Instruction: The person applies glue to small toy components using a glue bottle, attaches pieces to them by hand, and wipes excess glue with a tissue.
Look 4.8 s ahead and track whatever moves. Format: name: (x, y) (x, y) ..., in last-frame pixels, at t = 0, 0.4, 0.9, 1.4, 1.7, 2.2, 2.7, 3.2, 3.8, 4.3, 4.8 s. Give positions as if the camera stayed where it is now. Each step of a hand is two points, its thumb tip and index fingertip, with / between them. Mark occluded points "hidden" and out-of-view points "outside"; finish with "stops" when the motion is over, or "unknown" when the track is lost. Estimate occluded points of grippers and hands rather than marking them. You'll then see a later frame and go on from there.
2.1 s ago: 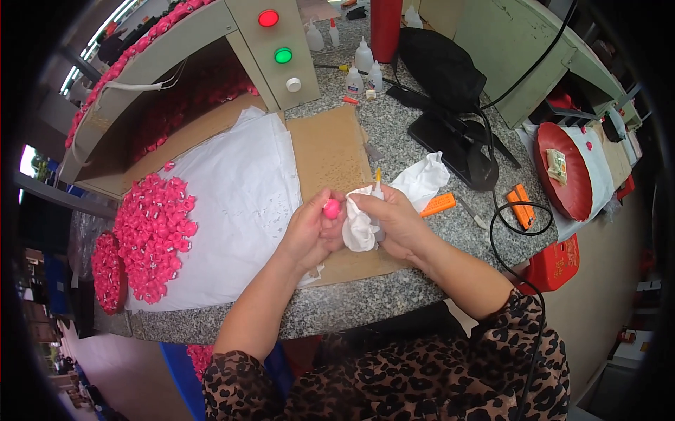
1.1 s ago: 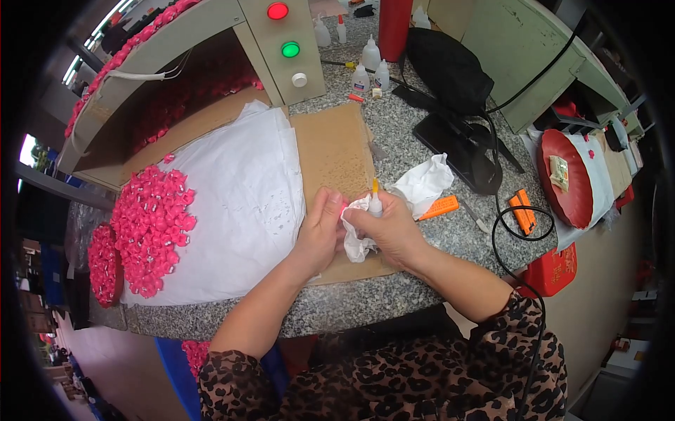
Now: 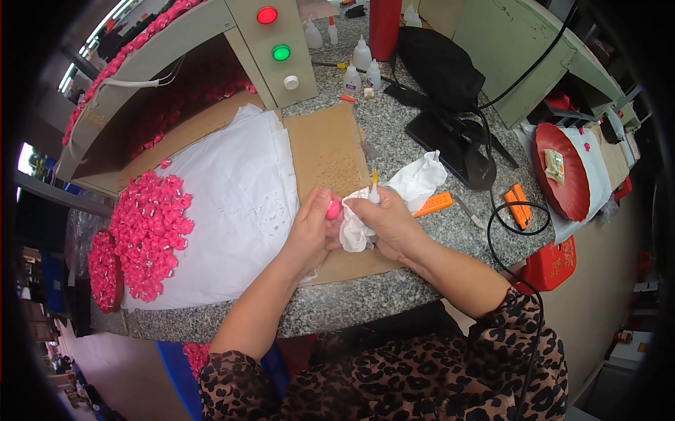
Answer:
pink toy component: (333, 209) (325, 208) (331, 225) (335, 222) (336, 222) (337, 221) (338, 216) (346, 216) (349, 208) (347, 215) (349, 215)
crumpled white tissue: (355, 225) (355, 226) (352, 232) (345, 252) (345, 252) (346, 253) (344, 249) (350, 250) (360, 241) (361, 246) (359, 248)
glue bottle with yellow nozzle: (374, 200) (371, 200) (374, 203) (360, 212) (361, 214) (361, 215) (361, 210) (367, 207) (376, 200) (375, 205) (380, 211)
left hand: (325, 190)/(338, 205) (307, 182)/(333, 204) (307, 186)/(335, 218) (309, 190)/(332, 220) (311, 189)/(334, 217) (316, 188)/(336, 216) (315, 184)/(337, 212) (324, 189)/(344, 210) (358, 222)/(347, 208) (361, 225)/(340, 217) (357, 225)/(344, 211)
right hand: (349, 202)/(344, 199) (347, 201)/(342, 200) (352, 201)/(350, 204) (341, 207)/(334, 219) (341, 208)/(336, 219) (340, 209)/(340, 221) (339, 205)/(340, 217) (349, 199)/(342, 213) (359, 188)/(350, 203) (353, 198)/(353, 212) (357, 203)/(352, 215)

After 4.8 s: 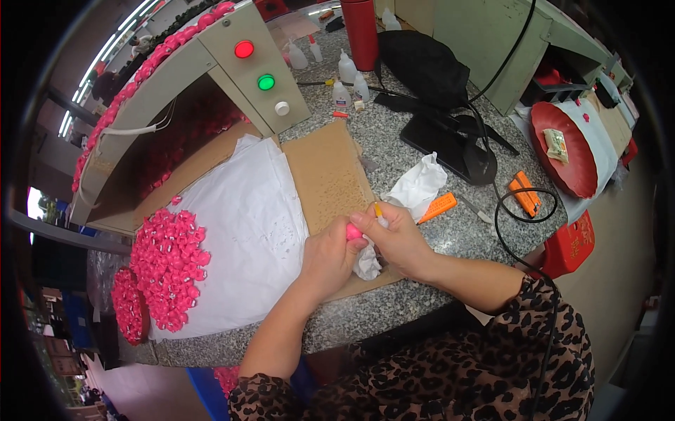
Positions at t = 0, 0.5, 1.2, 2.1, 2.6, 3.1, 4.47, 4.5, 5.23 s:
pink toy component: (354, 230) (358, 224) (357, 220) (366, 229) stops
crumpled white tissue: (367, 261) (362, 262) (363, 259) (375, 263) (380, 257) stops
glue bottle with yellow nozzle: (383, 223) (393, 232) (386, 217) stops
left hand: (365, 239)/(351, 227) (359, 236)/(358, 215) (366, 235)/(357, 210) (376, 239)/(358, 233) (380, 233)/(360, 230) stops
right hand: (359, 219)/(356, 230) (372, 223)/(369, 238) (373, 208)/(361, 217) (368, 215)/(376, 229) stops

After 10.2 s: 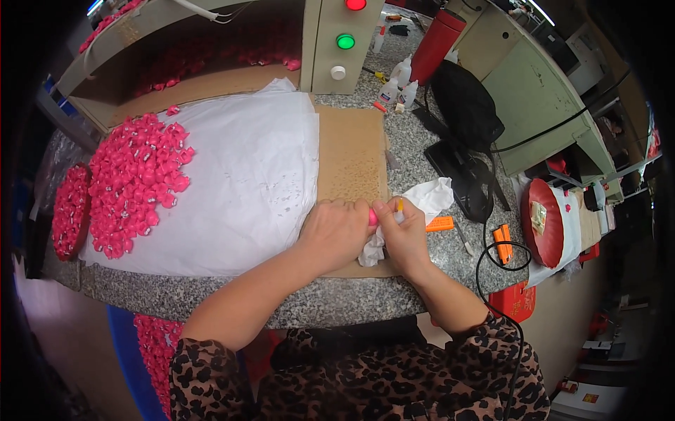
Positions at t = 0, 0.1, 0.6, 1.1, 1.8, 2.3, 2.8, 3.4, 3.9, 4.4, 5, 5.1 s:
pink toy component: (373, 218) (374, 217) (371, 204) (372, 201) (372, 199) (372, 204) (368, 204) (361, 208) (359, 214) (360, 219) stops
left hand: (368, 228)/(357, 220) (368, 228)/(357, 220) (380, 220)/(368, 201) (368, 213)/(380, 190) (364, 212)/(379, 187) (368, 225)/(381, 194) (366, 222)/(374, 198) (372, 223)/(358, 207) (372, 233)/(355, 215) (371, 236)/(351, 219) stops
right hand: (378, 205)/(382, 220) (378, 204)/(382, 220) (386, 194)/(381, 206) (389, 203)/(384, 215) (384, 209)/(379, 208) (386, 213)/(381, 210) (384, 208)/(379, 208) (377, 201)/(363, 205) (375, 198)/(356, 206) (372, 206)/(368, 217) unknown

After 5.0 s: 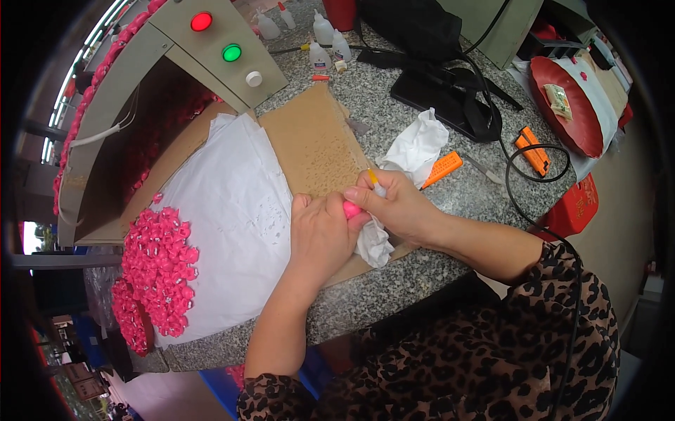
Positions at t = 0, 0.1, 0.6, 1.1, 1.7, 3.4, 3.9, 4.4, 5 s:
pink toy component: (352, 208) (353, 209) (353, 207) (354, 208) (351, 202) (310, 161) (304, 165) (306, 159) (296, 150)
crumpled white tissue: (374, 243) (374, 243) (374, 243) (375, 243) (372, 241) (351, 226) (346, 227) (347, 224) (353, 174)
glue bottle with yellow nozzle: (381, 192) (381, 192) (382, 191) (381, 190) (382, 187) (359, 130) (354, 134) (359, 126) (387, 99)

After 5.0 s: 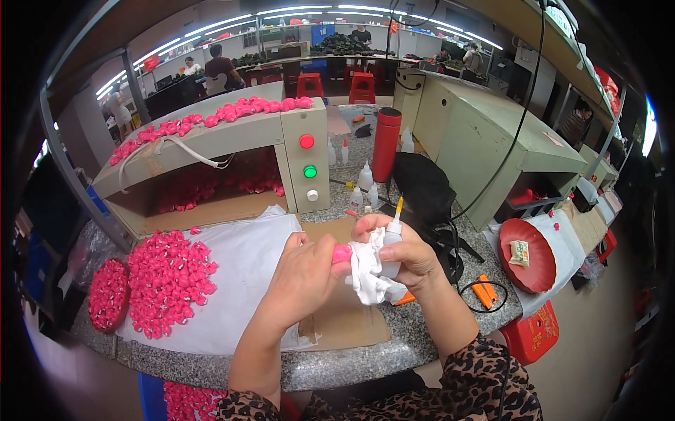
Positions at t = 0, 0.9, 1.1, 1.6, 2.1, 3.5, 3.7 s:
crumpled white tissue: (367, 272) (362, 275) (359, 282) (352, 283) (350, 279) (342, 279) hidden
glue bottle with yellow nozzle: (391, 244) (370, 247) (374, 252) (373, 256) (371, 253) (364, 253) hidden
left hand: (352, 263)/(332, 260) (341, 271)/(328, 261) (338, 274)/(329, 266) (333, 268)/(326, 267) (331, 266)/(326, 264) (325, 268)/(321, 264) (325, 268)/(321, 263)
right hand: (382, 253)/(359, 226) (353, 244)/(347, 253) (352, 251)/(351, 258) (348, 254)/(351, 259) (347, 250)/(349, 256) (340, 248)/(345, 255) unknown

